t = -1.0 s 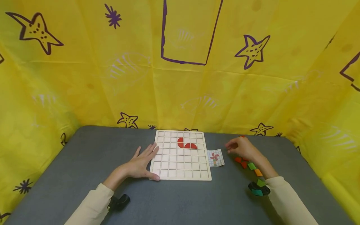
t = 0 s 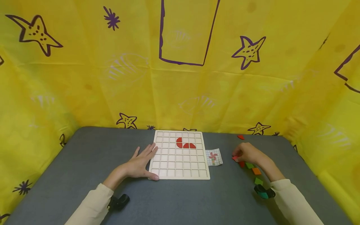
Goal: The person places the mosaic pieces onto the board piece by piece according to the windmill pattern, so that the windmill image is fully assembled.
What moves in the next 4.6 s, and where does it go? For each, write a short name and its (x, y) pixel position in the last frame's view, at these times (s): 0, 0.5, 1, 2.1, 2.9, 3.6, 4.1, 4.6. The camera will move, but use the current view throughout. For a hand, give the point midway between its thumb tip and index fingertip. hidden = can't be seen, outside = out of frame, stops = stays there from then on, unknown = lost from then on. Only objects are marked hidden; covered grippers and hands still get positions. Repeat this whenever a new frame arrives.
red quarter-circle mosaic piece: (235, 159) (235, 158) (231, 151) (205, 145) (192, 146) (185, 151) stops
right hand: (233, 160) (234, 160) (230, 151) (204, 145) (191, 148) (184, 152) (183, 152) (205, 146)

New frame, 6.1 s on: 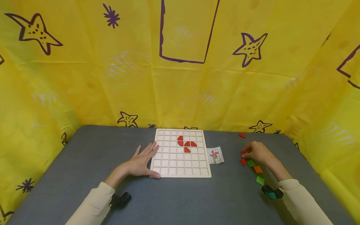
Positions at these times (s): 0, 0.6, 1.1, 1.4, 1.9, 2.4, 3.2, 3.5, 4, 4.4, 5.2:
red quarter-circle mosaic piece: (244, 154) (244, 150) (240, 146) (236, 144) (226, 145) (217, 147) (197, 151) (193, 152) (187, 156) stops
right hand: (242, 157) (242, 155) (238, 146) (234, 145) (225, 147) (215, 146) (196, 151) (191, 152) (186, 156) (185, 156) (196, 151)

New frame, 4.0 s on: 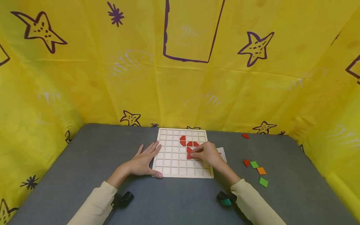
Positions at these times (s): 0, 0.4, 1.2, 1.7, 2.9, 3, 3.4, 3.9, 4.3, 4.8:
red quarter-circle mosaic piece: (246, 163) (246, 163) (246, 163) (246, 163) (246, 163) (246, 163) (246, 163) (247, 164) (240, 154) (227, 144)
right hand: (189, 156) (188, 156) (199, 152) (212, 151) (243, 164) (243, 165) (244, 166) (246, 166) (240, 156) (228, 144)

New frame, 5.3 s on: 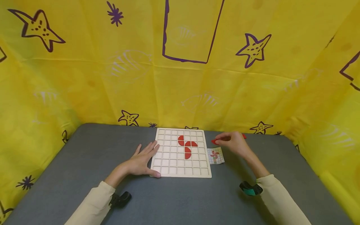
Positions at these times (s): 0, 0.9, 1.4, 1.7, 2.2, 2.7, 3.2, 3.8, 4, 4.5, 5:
red quarter-circle mosaic piece: (214, 142) (194, 145) (183, 149) stops
right hand: (214, 142) (193, 146) (180, 147) (177, 148) (176, 147) (183, 144) (209, 135) (231, 134) (238, 134) (241, 136) (239, 139)

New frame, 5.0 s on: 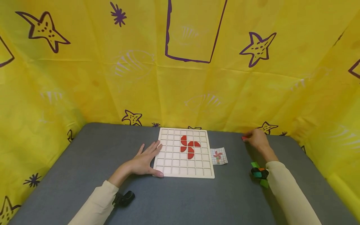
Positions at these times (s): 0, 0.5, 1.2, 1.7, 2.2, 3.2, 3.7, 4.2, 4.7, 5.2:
red quarter-circle mosaic piece: (245, 138) (240, 136) (214, 136) (194, 138) (182, 140) (177, 148) stops
right hand: (242, 139) (239, 136) (213, 136) (193, 138) (181, 141) (175, 147) (173, 147) (172, 148) (187, 144) (213, 147)

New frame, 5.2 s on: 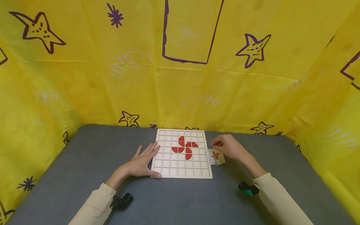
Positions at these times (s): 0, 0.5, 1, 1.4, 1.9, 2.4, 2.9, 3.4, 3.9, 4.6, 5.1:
green square mosaic piece: (252, 164) (252, 164) (252, 164) (251, 164) (252, 164) (253, 163) (248, 159) (237, 153) (226, 148) (207, 148) (197, 152)
right hand: (211, 147) (230, 151) (245, 160) (249, 166) (250, 166) (250, 165) (246, 157) (236, 152) (226, 147) (206, 148) (196, 152)

